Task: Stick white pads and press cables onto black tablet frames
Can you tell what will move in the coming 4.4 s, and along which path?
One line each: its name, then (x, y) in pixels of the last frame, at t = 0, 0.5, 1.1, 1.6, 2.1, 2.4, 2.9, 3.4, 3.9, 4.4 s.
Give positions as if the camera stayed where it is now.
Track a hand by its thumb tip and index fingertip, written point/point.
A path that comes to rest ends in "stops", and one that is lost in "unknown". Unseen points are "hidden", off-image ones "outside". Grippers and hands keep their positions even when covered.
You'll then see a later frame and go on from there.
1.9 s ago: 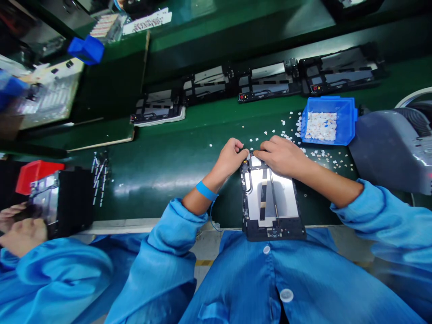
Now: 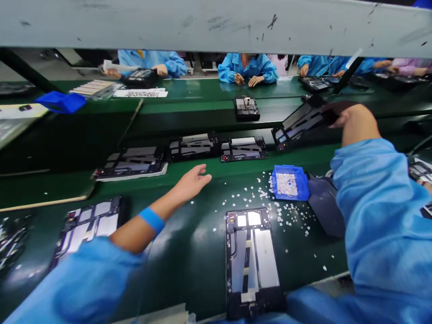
black tablet frame with silver panels: (304, 121) (248, 141) (251, 165) (256, 263) (261, 271) stops
left hand: (212, 176)/(208, 166) (226, 150)/(224, 151) (219, 148)/(211, 147) (237, 229)/(227, 207) (232, 254)/(225, 229) (229, 231)/(232, 225) (230, 236)/(234, 230) (230, 239)/(233, 237) (236, 245)/(236, 244) (232, 237)/(231, 238)

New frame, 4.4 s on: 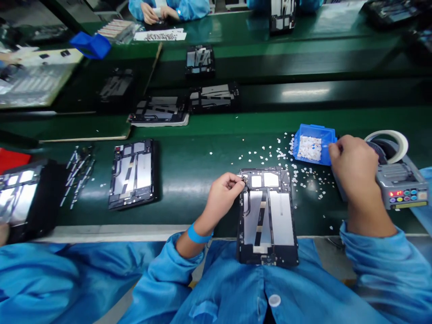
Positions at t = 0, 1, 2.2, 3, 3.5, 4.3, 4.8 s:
left hand: (243, 182)/(242, 183) (243, 185)/(244, 187) (244, 186)/(246, 187) (233, 181)/(238, 178) (238, 183)/(244, 175) (236, 185)/(247, 181) (233, 183)/(256, 175)
right hand: (337, 140)/(337, 146) (252, 182)/(248, 185) (256, 183)/(253, 188) (255, 176)/(256, 181) (252, 174)/(256, 183) (259, 187)/(246, 182) (352, 207)/(341, 207)

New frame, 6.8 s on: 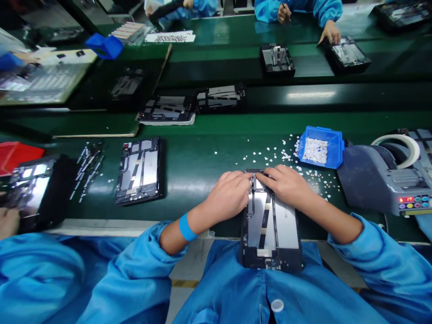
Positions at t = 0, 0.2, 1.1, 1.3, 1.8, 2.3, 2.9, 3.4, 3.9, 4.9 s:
black tablet frame with silver panels: (271, 221) (271, 221) (271, 221) (271, 221) (271, 221) (271, 221) (271, 221) (262, 220) (217, 203) (136, 174)
left hand: (246, 192)/(251, 193) (246, 185)/(248, 188) (249, 174)/(251, 178) (249, 175)/(251, 178) (250, 175)/(251, 177) (252, 177)/(249, 171) (249, 177)/(246, 170) (235, 216)/(226, 189) unknown
right hand: (267, 183)/(257, 176) (267, 182)/(257, 176) (267, 181)/(258, 176) (267, 181)/(258, 176) (267, 181)/(258, 176) (268, 181)/(258, 175) (281, 183)/(268, 177) (289, 237)/(285, 207) (285, 200)/(278, 190) (252, 181)/(249, 181)

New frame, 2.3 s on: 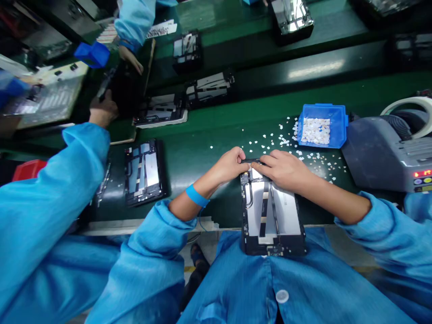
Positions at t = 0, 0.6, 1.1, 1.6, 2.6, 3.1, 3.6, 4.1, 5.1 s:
black tablet frame with silver panels: (272, 208) (272, 208) (260, 209) (206, 196) (136, 177) stops
left hand: (247, 167)/(243, 162) (245, 168)/(241, 161) (232, 209)/(222, 183) unknown
right hand: (264, 170)/(253, 165) (276, 171)/(263, 166) (288, 225)/(281, 195) (282, 188)/(275, 178) (247, 172)/(245, 172) (250, 172)/(249, 174) (255, 168)/(255, 174) (258, 167)/(257, 170) (302, 142)/(300, 146)

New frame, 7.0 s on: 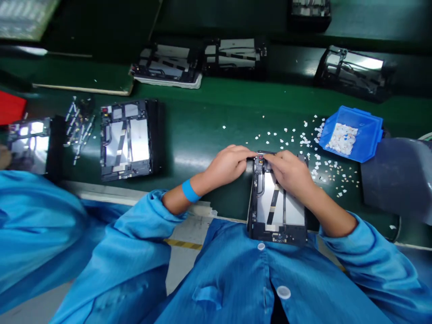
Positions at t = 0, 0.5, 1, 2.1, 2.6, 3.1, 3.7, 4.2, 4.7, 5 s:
left hand: (243, 161)/(260, 156) (246, 160)/(257, 157) (251, 163)/(261, 156) (252, 166)/(259, 161) (261, 172)/(268, 169) (270, 175)/(267, 178) (256, 171)/(260, 168) (254, 171)/(258, 170) (262, 159)/(262, 162) (262, 155)/(261, 159)
right hand: (273, 164)/(262, 157) (271, 167)/(261, 160) (275, 167)/(262, 159) outside (403, 219)/(396, 223) (285, 184)/(277, 182) (277, 162)/(268, 156) stops

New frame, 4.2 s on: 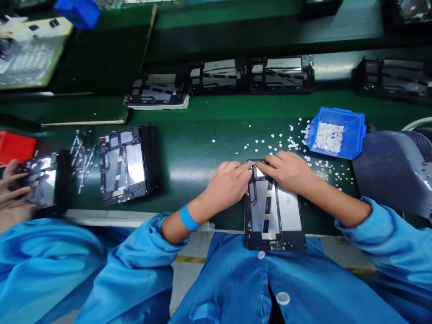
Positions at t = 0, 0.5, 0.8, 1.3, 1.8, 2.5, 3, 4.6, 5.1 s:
black tablet frame with silver panels: (396, 78) (396, 78) (396, 78) (396, 78) (396, 78) (396, 78) (396, 78) hidden (276, 69)
left hand: (245, 180)/(250, 178) (251, 167)/(251, 171) (252, 164)/(251, 168) (250, 165)/(250, 168) (251, 163)/(250, 158) (248, 174)/(255, 164) (244, 178)/(254, 168) (196, 104)/(196, 104) (209, 71)/(213, 81)

